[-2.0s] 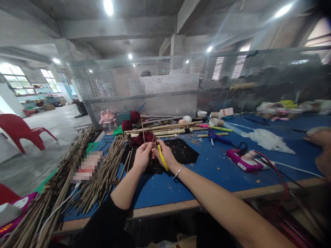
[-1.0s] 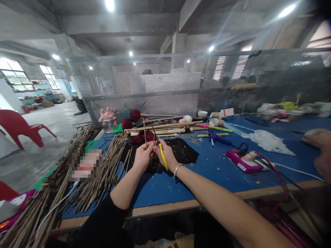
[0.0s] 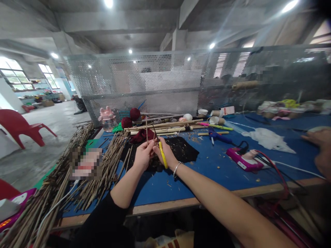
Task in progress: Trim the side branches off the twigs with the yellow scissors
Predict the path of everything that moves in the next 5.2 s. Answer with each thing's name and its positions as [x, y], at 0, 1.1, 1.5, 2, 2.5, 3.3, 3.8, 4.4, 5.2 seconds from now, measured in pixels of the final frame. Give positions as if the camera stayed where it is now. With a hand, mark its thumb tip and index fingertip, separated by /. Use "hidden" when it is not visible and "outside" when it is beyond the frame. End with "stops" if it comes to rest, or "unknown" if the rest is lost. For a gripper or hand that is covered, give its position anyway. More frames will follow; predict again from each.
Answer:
right hand: [152, 147]/[155, 141] [151, 148]/[155, 139] [152, 147]/[155, 140] [155, 144]/[156, 140] [153, 146]/[157, 136] [152, 149]/[158, 134] [152, 147]/[156, 138] stops

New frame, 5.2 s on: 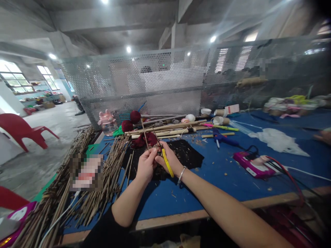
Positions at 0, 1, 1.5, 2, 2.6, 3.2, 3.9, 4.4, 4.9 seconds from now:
thin brown twig: [145, 136] [144, 137] [143, 136] [139, 136] [142, 137] [142, 137] [140, 140] [139, 139] [135, 140]

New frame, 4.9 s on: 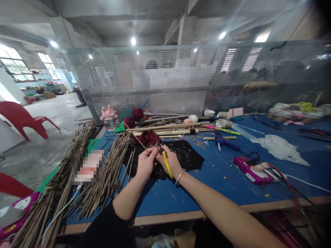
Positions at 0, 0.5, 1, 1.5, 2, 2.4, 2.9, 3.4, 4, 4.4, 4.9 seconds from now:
thin brown twig: [138, 138] [138, 139] [139, 140] [138, 139] [137, 144] [135, 145] [132, 152] [130, 150] [130, 153] [128, 153] [126, 152]
right hand: [156, 156]/[158, 150] [154, 159]/[158, 146] [155, 158]/[157, 149] [155, 157]/[158, 150] [154, 158]/[159, 146] [155, 158]/[157, 148] [156, 155]/[159, 150] [156, 157]/[158, 145] [155, 160]/[159, 144] [155, 159]/[159, 148] [153, 161]/[159, 147]

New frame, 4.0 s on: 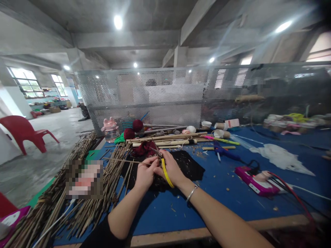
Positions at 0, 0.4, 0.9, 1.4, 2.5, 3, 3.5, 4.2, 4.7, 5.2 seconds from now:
right hand: [153, 169]/[158, 152] [153, 168]/[158, 157] [152, 170]/[158, 155] [152, 168]/[156, 160] [153, 169]/[157, 160] [155, 166]/[157, 161] [155, 170]/[157, 158] [151, 171]/[155, 156] [152, 169]/[155, 162] [153, 169]/[156, 158]

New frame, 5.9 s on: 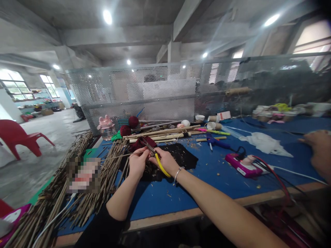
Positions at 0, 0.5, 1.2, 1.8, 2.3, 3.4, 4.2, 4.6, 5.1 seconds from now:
yellow-handled scissors: [156, 154] [157, 153] [164, 146] [166, 145] [168, 145] [167, 145] [168, 144] [158, 152] [158, 152]
thin brown twig: [122, 156] [123, 153] [147, 184] [147, 191] [150, 189] hidden hidden hidden hidden
left hand: [150, 150]/[148, 148] [150, 150]/[148, 148] [152, 150]/[151, 146] [160, 156]/[152, 144] [161, 157]/[160, 151] [161, 156]/[160, 161] [159, 153]/[160, 152] [150, 148]/[152, 145] [152, 149]/[153, 155]
right hand: [150, 159]/[152, 154] [151, 155]/[153, 152] [158, 147]/[159, 149] [158, 149]/[159, 147] [160, 150]/[159, 144] [160, 151]/[160, 144] [159, 148]/[162, 141] [150, 160]/[153, 146] [150, 160]/[152, 147]

